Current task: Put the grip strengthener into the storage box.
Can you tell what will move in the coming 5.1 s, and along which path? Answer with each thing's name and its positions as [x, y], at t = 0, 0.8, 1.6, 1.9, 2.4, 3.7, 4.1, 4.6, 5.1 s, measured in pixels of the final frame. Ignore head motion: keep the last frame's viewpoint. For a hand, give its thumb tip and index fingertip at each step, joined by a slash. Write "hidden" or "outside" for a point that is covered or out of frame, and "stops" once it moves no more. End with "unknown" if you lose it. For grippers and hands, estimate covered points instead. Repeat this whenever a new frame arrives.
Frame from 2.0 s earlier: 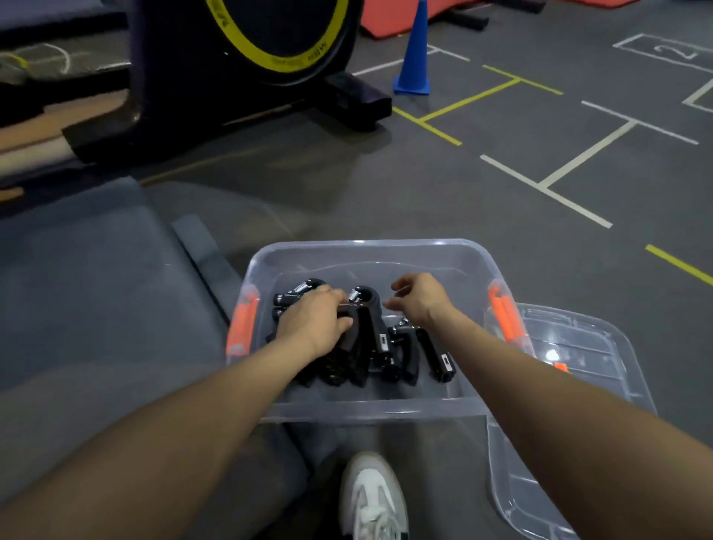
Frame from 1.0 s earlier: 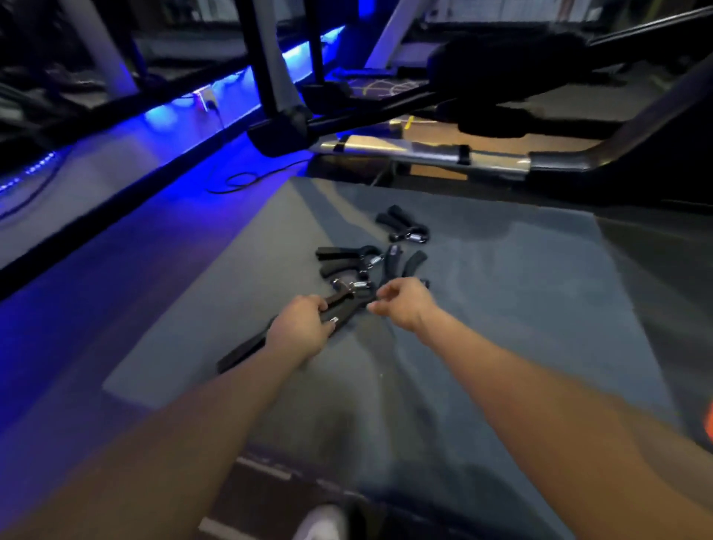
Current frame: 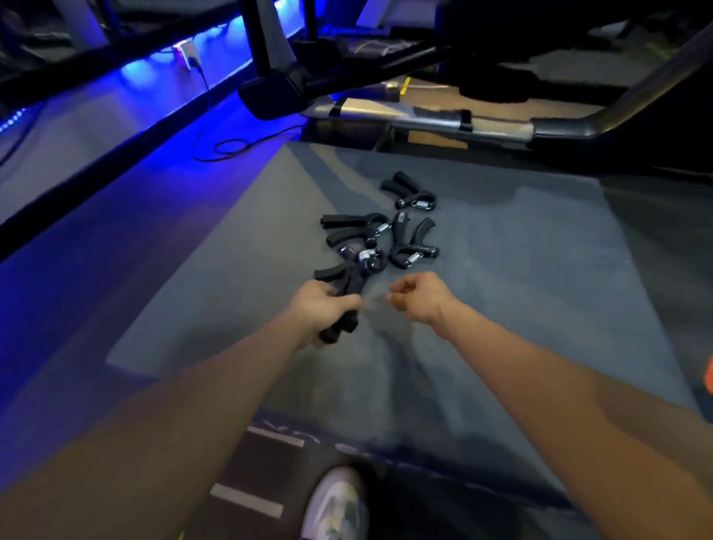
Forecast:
black grip strengthener: [349, 292] outside outside outside outside outside stops
black grip strengthener: [343, 267] [343, 267] [343, 267] [343, 267] [343, 267] [343, 267] [343, 267] [361, 269] [365, 265]
left hand: [362, 306]/[352, 313] outside outside outside outside outside [568, 276]/[557, 250] [365, 273]/[353, 255] [373, 284]/[349, 264]
right hand: [383, 297]/[388, 294] outside outside outside outside outside [618, 280]/[625, 270] [396, 267]/[406, 259] [394, 273]/[403, 268]

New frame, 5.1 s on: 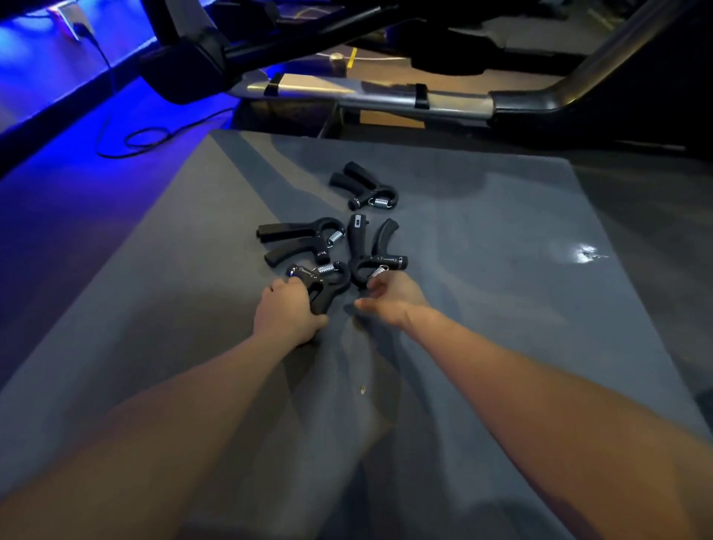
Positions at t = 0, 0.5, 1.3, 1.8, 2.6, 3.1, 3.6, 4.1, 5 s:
black grip strengthener: [317, 286] [607, 278] outside outside outside outside outside outside hidden
left hand: [329, 315]/[296, 291] [586, 322]/[520, 259] outside outside outside outside outside outside outside
right hand: [354, 300]/[365, 289] [557, 289]/[581, 298] outside outside outside outside outside outside outside

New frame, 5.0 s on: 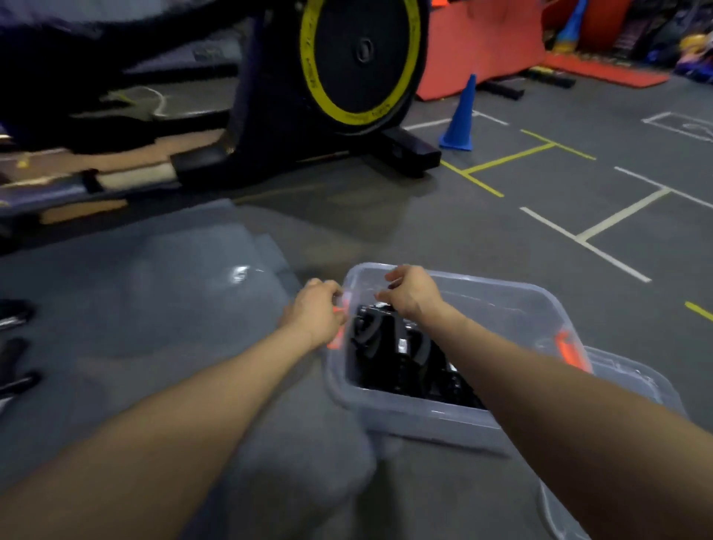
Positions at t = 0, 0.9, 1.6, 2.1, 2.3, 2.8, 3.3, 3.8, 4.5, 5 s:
black grip strengthener: [13, 373] outside outside [240, 323] [329, 298] [484, 304] [502, 319] [487, 358] [489, 352] [489, 352]
left hand: [346, 313]/[340, 295] outside outside [193, 272]/[207, 304] [291, 262]/[308, 278] [443, 304]/[436, 304] [489, 337]/[481, 330] [452, 379]/[445, 336] [324, 321]/[319, 305] outside
right hand: [374, 294]/[385, 282] [20, 380]/[50, 359] [65, 365]/[92, 342] [251, 353]/[269, 305] [340, 343]/[353, 288] [491, 323]/[481, 319] [503, 352]/[505, 336] [496, 375]/[500, 373] [342, 302]/[353, 286] [37, 371]/[67, 350]

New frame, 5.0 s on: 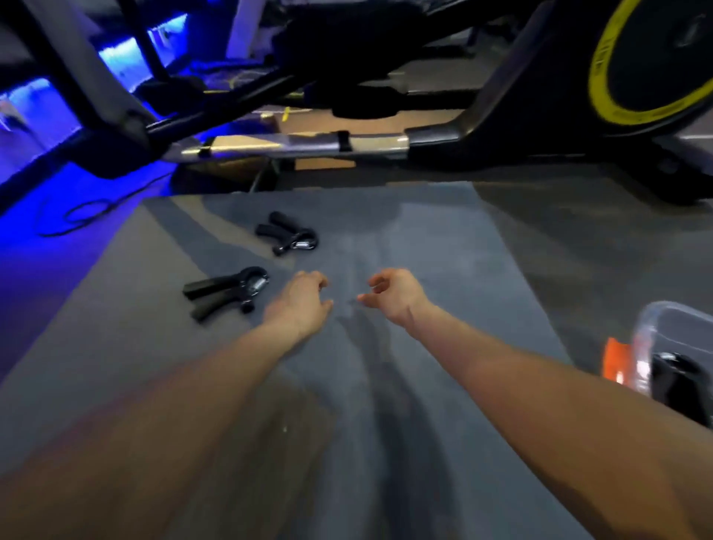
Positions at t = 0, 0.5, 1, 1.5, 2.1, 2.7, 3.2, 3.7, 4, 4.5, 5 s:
black grip strengthener: [228, 293] [237, 290] [255, 294] [444, 289] [710, 380] outside outside outside outside stops
left hand: [331, 300]/[324, 281] [256, 306]/[234, 284] [282, 305]/[255, 291] [474, 261]/[460, 293] outside outside outside/[712, 394] outside [616, 324]/[601, 305] [350, 262]/[346, 247] [313, 249]/[310, 237]
right hand: [357, 299]/[369, 288] [276, 305]/[288, 294] [294, 303]/[305, 295] [474, 306]/[486, 290] outside outside outside outside [651, 327]/[658, 309] [370, 260]/[382, 243] [327, 251]/[331, 241]

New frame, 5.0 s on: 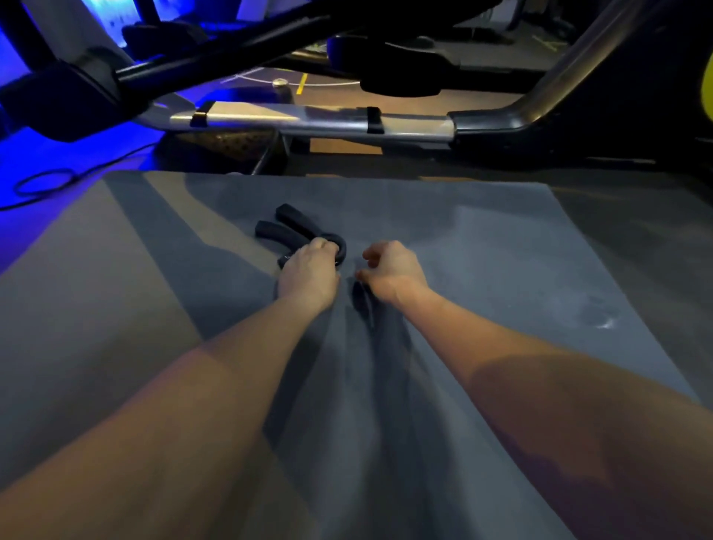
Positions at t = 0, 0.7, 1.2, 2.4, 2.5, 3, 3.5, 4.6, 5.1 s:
black grip strengthener: [303, 237] [456, 258] outside outside outside outside outside outside outside
left hand: [337, 266]/[333, 246] [480, 271]/[465, 260] unknown
right hand: [359, 271]/[364, 255] [515, 309]/[516, 278] unknown

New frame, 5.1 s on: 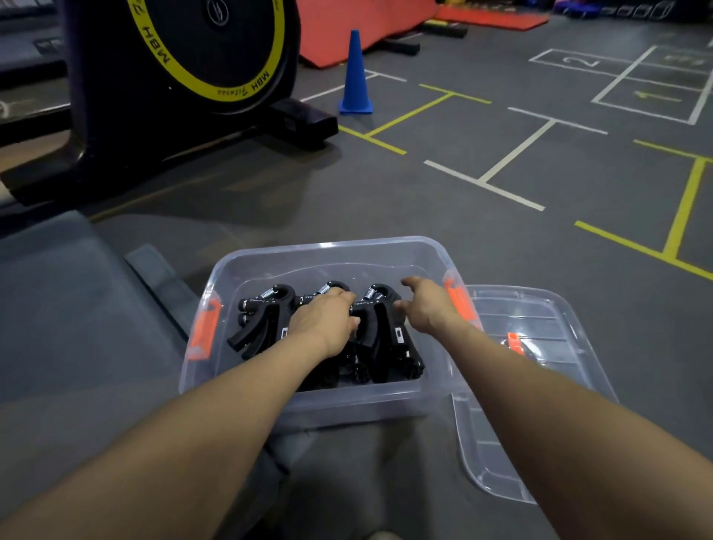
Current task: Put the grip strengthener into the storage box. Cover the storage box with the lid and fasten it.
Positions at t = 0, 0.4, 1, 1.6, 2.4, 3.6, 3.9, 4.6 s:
clear lid with orange handle: [526, 376] [526, 376] [526, 376] [521, 375] [642, 332] [339, 302] [344, 309] [336, 312]
left hand: [357, 314]/[353, 292] [451, 323]/[436, 289] [555, 464]/[553, 429] [557, 489]/[557, 489] outside [190, 309]/[202, 318] [208, 320]/[211, 326] [398, 354]/[376, 302]
right hand: [398, 301]/[404, 279] [483, 299]/[494, 268] [599, 436]/[602, 414] [615, 492]/[615, 477] outside [468, 311]/[484, 308] [470, 317]/[481, 313] [463, 310]/[476, 314]

